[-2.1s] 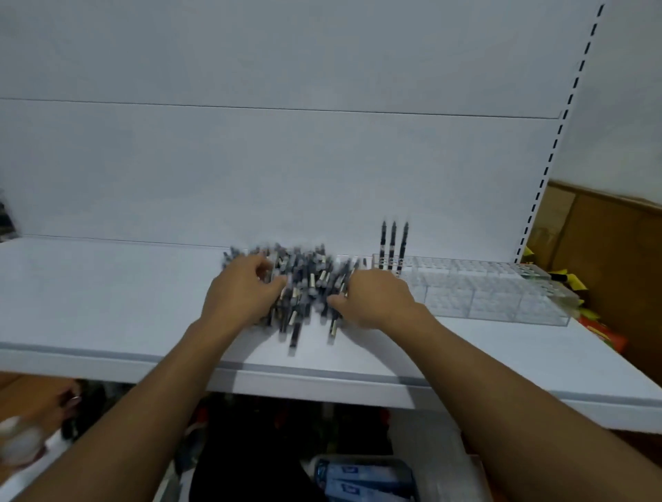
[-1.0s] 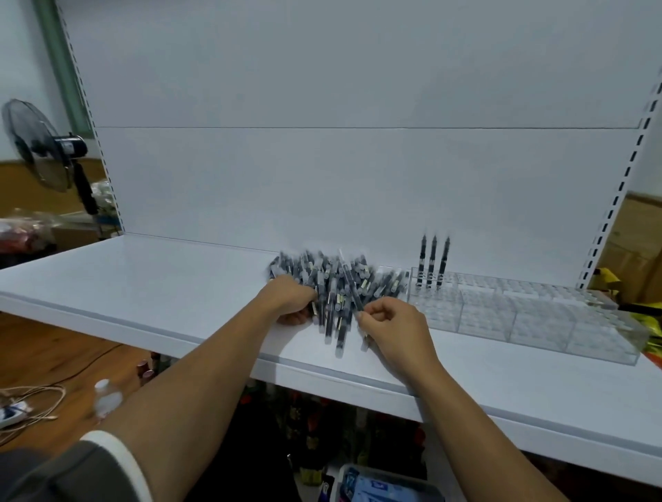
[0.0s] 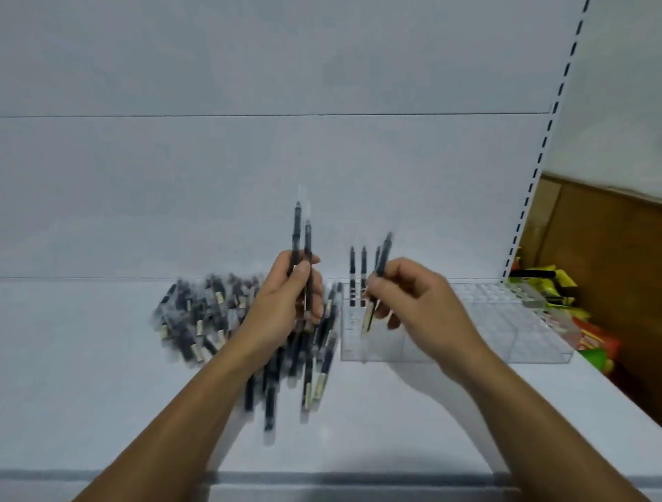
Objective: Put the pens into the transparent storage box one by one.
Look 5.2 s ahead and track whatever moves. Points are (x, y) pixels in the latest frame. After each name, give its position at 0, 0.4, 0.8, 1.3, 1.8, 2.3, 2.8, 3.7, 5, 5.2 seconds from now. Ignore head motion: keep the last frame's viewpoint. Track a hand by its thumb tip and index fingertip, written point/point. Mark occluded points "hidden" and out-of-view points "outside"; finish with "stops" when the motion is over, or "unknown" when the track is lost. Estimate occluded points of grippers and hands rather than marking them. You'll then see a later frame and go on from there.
black gel pen with clear cap: (378, 282) (401, 247) (385, 276) stops
black gel pen with clear cap: (308, 264) (349, 229) (362, 244) (384, 250) (420, 245) (398, 275) stops
black gel pen with clear cap: (296, 243) (338, 215) (352, 229) (372, 239) (368, 248) (376, 259) (408, 238) (410, 274) stops
left hand: (306, 261)/(320, 263) (340, 235)/(356, 234) (353, 249)/(366, 251) (369, 260)/(382, 261) (365, 266)/(377, 258) (369, 273)/(381, 265) (391, 296)/(395, 279) (394, 307)/(399, 296) (264, 365)/(227, 354) (256, 376)/(230, 362)
right hand: (368, 281)/(369, 288) (400, 238)/(399, 246) (377, 268)/(383, 273) (381, 253)/(377, 259) (421, 238)/(422, 241) (402, 262)/(403, 260) (411, 235)/(406, 238) (405, 270)/(413, 272) (280, 404)/(306, 413) (305, 405)/(312, 421)

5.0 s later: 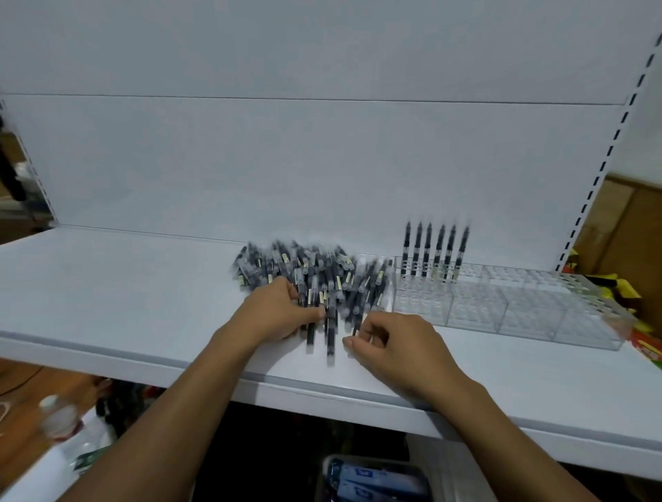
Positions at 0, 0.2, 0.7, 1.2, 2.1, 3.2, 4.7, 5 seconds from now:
black gel pen with clear cap: (359, 319) (357, 327) (374, 310) (478, 245) (481, 230) (471, 249) stops
black gel pen with clear cap: hidden hidden (294, 287) (411, 226) (467, 218) (515, 206) (481, 251) (481, 251)
black gel pen with clear cap: hidden hidden hidden (392, 239) (444, 227) (448, 236) (515, 214) (523, 225)
left hand: (328, 309)/(297, 298) (321, 317)/(300, 303) (298, 289)/(311, 286) (399, 244)/(409, 242) (459, 229)/(467, 221) (456, 228)/(471, 229) (490, 262)/(493, 253) (499, 284)/(497, 277)
right hand: (344, 336)/(364, 347) (363, 341)/(369, 353) (377, 340)/(375, 319) (470, 259)/(463, 260) (474, 228)/(477, 227) (522, 202)/(514, 205) (540, 194)/(534, 199) (536, 206)/(536, 209)

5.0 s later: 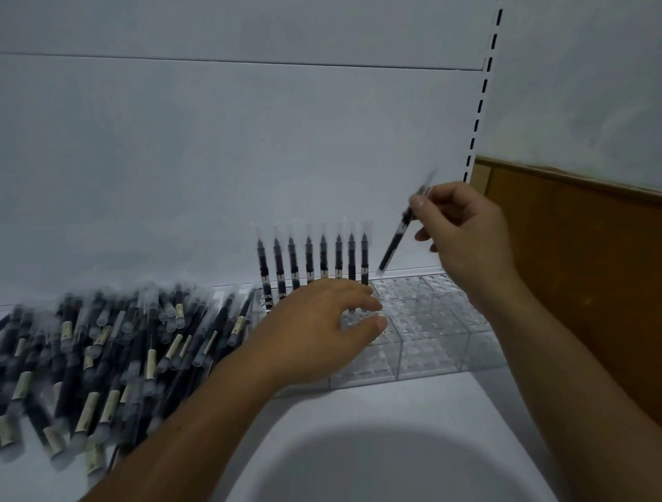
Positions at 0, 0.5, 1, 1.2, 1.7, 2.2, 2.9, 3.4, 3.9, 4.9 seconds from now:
black gel pen with clear cap: (405, 225) (378, 263) (381, 263) (378, 279) stops
black gel pen with clear cap: hidden hidden hidden hidden hidden (134, 446) (137, 327) (102, 344) (119, 336) (426, 204)
black gel pen with clear cap: hidden hidden hidden hidden hidden hidden hidden hidden (77, 298) (409, 206)
black gel pen with clear cap: hidden hidden hidden hidden hidden hidden (37, 362) (89, 298) (79, 281) (368, 208)
left hand: (389, 316)/(386, 298) (388, 315)/(389, 298) (387, 311)/(380, 295) (292, 322)/(290, 302) (111, 458)/(79, 445) (106, 478)/(104, 424) (36, 391)/(55, 370) (120, 302)/(89, 309) (94, 295)/(93, 302) (380, 222)/(381, 225)
right hand: (416, 198)/(416, 201) (373, 246)/(384, 250) (384, 249)/(390, 239) (336, 275)/(330, 270) (102, 456)/(127, 431) (137, 405)/(157, 420) (166, 368)/(165, 362) (137, 387)/(138, 400) (145, 383)/(138, 372) (411, 212)/(411, 213)

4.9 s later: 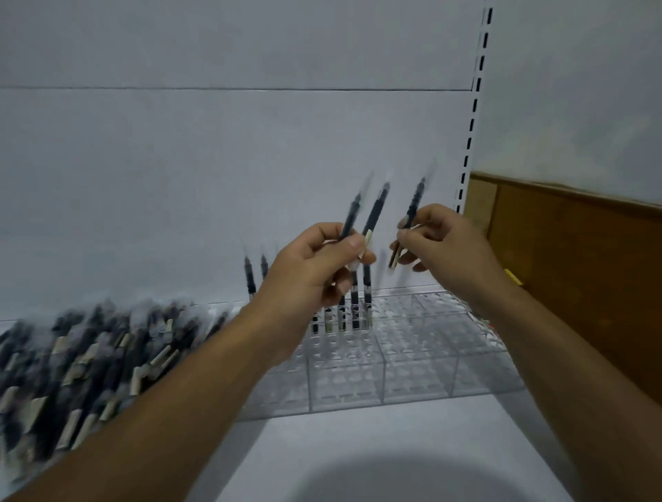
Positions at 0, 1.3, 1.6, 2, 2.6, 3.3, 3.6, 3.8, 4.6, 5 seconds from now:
black gel pen with clear cap: (408, 220) (380, 276) stops
black gel pen with clear cap: (371, 223) (382, 247) (401, 230) (411, 243) (395, 279) stops
black gel pen with clear cap: (349, 225) (363, 250) (364, 253) (367, 249) (366, 251) (444, 220) (422, 248) (408, 281) stops
left hand: (360, 239)/(362, 242) (371, 274)/(373, 268) (370, 273)/(372, 273) (359, 264)/(372, 270) (360, 266)/(370, 268) (413, 321)/(414, 302) (421, 333)/(416, 315) (421, 333)/(415, 316) (419, 331)/(414, 308) (395, 336)/(392, 308)
right hand: (399, 229)/(400, 230) (404, 222)/(388, 226) (410, 217)/(405, 222) (410, 229)/(416, 232) (410, 234)/(407, 237) (467, 185)/(468, 195) (424, 224)/(431, 228) (402, 259)/(413, 260) (401, 263)/(410, 260) (407, 271)/(422, 254)

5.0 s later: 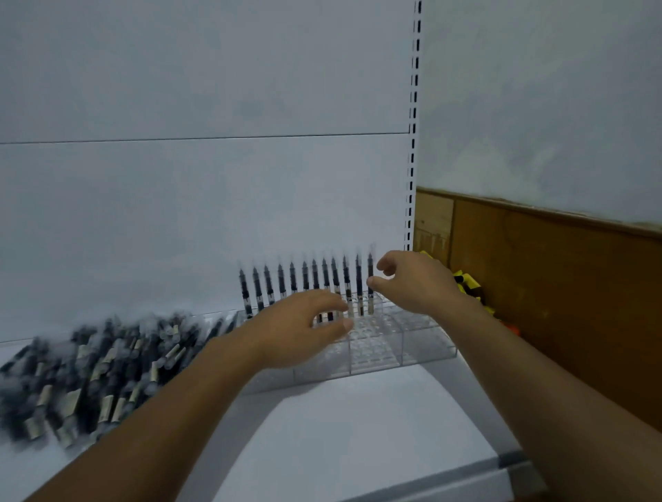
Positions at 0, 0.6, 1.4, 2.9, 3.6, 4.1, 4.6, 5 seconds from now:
black gel pen with clear cap: hidden hidden (101, 372) (96, 377) (55, 394) (98, 389) (225, 310) (381, 255)
black gel pen with clear cap: hidden hidden hidden hidden hidden outside (173, 323) (302, 267)
black gel pen with clear cap: hidden hidden outside outside outside outside (163, 294) (294, 239)
left hand: (355, 318)/(354, 301) (82, 401)/(77, 362) (5, 385)/outside outside (25, 425)/outside (16, 415)/outside (169, 328)/(170, 320) (298, 268)/(300, 262)
right hand: (366, 273)/(378, 260) (110, 407)/(124, 361) (114, 382)/(110, 393) (109, 382)/(96, 363) (87, 393)/(77, 378) (121, 393)/(109, 381) (241, 328)/(236, 320) (370, 252)/(371, 246)

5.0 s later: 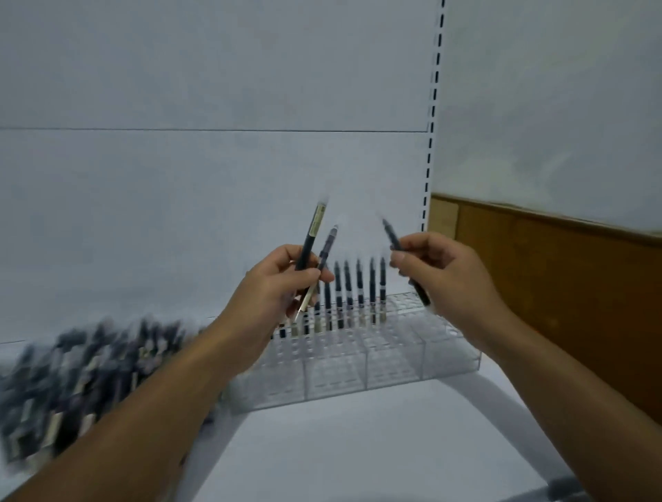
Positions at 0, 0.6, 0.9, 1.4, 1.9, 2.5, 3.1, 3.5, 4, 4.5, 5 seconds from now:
black gel pen with clear cap: (404, 259) (398, 251) (393, 285) (393, 285) (387, 282) stops
black gel pen with clear cap: (318, 271) (368, 278) (366, 282) (364, 283) (367, 284) (386, 264) (397, 283) stops
black gel pen with clear cap: (309, 240) (360, 258) (360, 258) (359, 256) (362, 259) (365, 257) (371, 260) (371, 262) (375, 259) (369, 273) (416, 251)
left hand: (313, 272)/(316, 265) (360, 282)/(367, 276) (361, 282)/(368, 276) (360, 282)/(367, 276) (363, 283)/(369, 277) (365, 282)/(373, 277) (366, 284)/(376, 280) (367, 285)/(377, 281) (369, 284)/(379, 276) (369, 284)/(381, 278) (414, 326)/(402, 303)
right hand: (392, 256)/(392, 249) (393, 248)/(397, 246) (384, 281)/(394, 278) (390, 309)/(381, 294) (382, 304)/(379, 283) (397, 238)/(392, 241) (392, 268)/(397, 266) (391, 267)/(395, 264) (375, 254)/(377, 264) (374, 274)/(365, 264) (409, 256)/(412, 255)

